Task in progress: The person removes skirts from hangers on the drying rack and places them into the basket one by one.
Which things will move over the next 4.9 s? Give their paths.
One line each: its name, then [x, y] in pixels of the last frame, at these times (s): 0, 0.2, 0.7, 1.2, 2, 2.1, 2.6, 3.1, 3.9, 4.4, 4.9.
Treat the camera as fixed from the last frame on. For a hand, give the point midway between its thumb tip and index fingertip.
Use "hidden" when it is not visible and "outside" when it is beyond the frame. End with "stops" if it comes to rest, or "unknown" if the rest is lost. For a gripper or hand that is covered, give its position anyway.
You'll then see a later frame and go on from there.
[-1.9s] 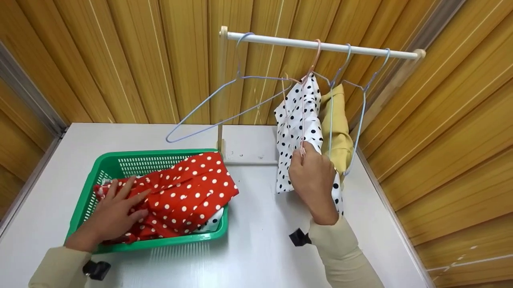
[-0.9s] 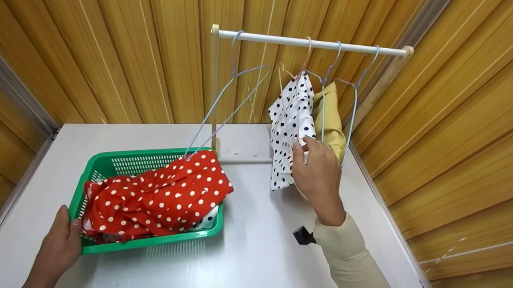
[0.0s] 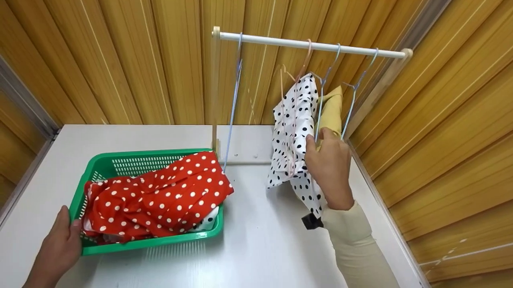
white skirt with black polka dots: [293, 132] [294, 132] [292, 139] [292, 137] [293, 148] [293, 150] [292, 158] [290, 166] [285, 170] [272, 176] [266, 178]
blue wire hanger: [321, 99] [321, 99] [325, 102] [328, 95] [330, 103] [330, 104] [329, 110] [327, 117] [327, 116] [342, 118] [341, 117]
left hand: [77, 214] [77, 214] [81, 215] [82, 216] [112, 203] [121, 203] [176, 197] [239, 188] [272, 166] [244, 168] [227, 176]
right hand: [319, 138] [318, 140] [325, 138] [328, 136] [330, 147] [331, 149] [329, 163] [326, 175] [327, 175] [345, 167] [348, 165]

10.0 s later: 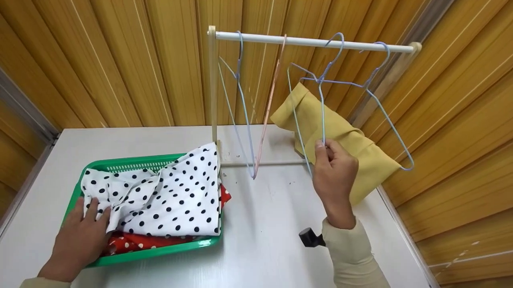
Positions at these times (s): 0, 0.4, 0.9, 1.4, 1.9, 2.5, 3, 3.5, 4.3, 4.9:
white skirt with black polka dots: [156, 198] [140, 201] stops
yellow skirt: [337, 136] [337, 136] [337, 136] [337, 136] [326, 138] [322, 136] [325, 136] [325, 132] [324, 146] [318, 158]
blue wire hanger: [318, 101] [264, 80] [252, 88] [243, 91] stops
blue wire hanger: [370, 98] [370, 98] [370, 98] [360, 85] [358, 87] [355, 88] [359, 84] [364, 77] [366, 87] [358, 98]
left hand: [112, 225] [112, 226] [111, 225] [112, 227] [110, 227] [103, 224] [87, 222] [79, 226] [97, 216] [127, 209]
right hand: [321, 146] [308, 132] [309, 140] [403, 114] [390, 137] [370, 136] [378, 132] [383, 131] [389, 151] [384, 168]

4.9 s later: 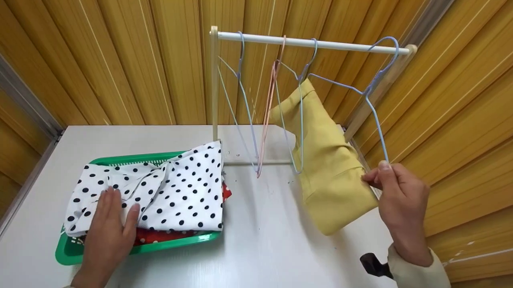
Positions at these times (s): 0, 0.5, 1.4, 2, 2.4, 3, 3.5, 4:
yellow skirt: [328, 162] [321, 168] [305, 172] [305, 170] [301, 172] [299, 177] [288, 181] [289, 171]
blue wire hanger: [368, 109] [360, 110] [349, 111] [356, 111] [348, 113] [351, 117] [358, 121] [368, 117]
left hand: [131, 201] [191, 192] [274, 170] [283, 168] [282, 161] [280, 171] [259, 178] [247, 177]
right hand: [384, 175] [375, 181] [364, 187] [369, 183] [363, 188] [367, 185] [374, 179] [383, 176]

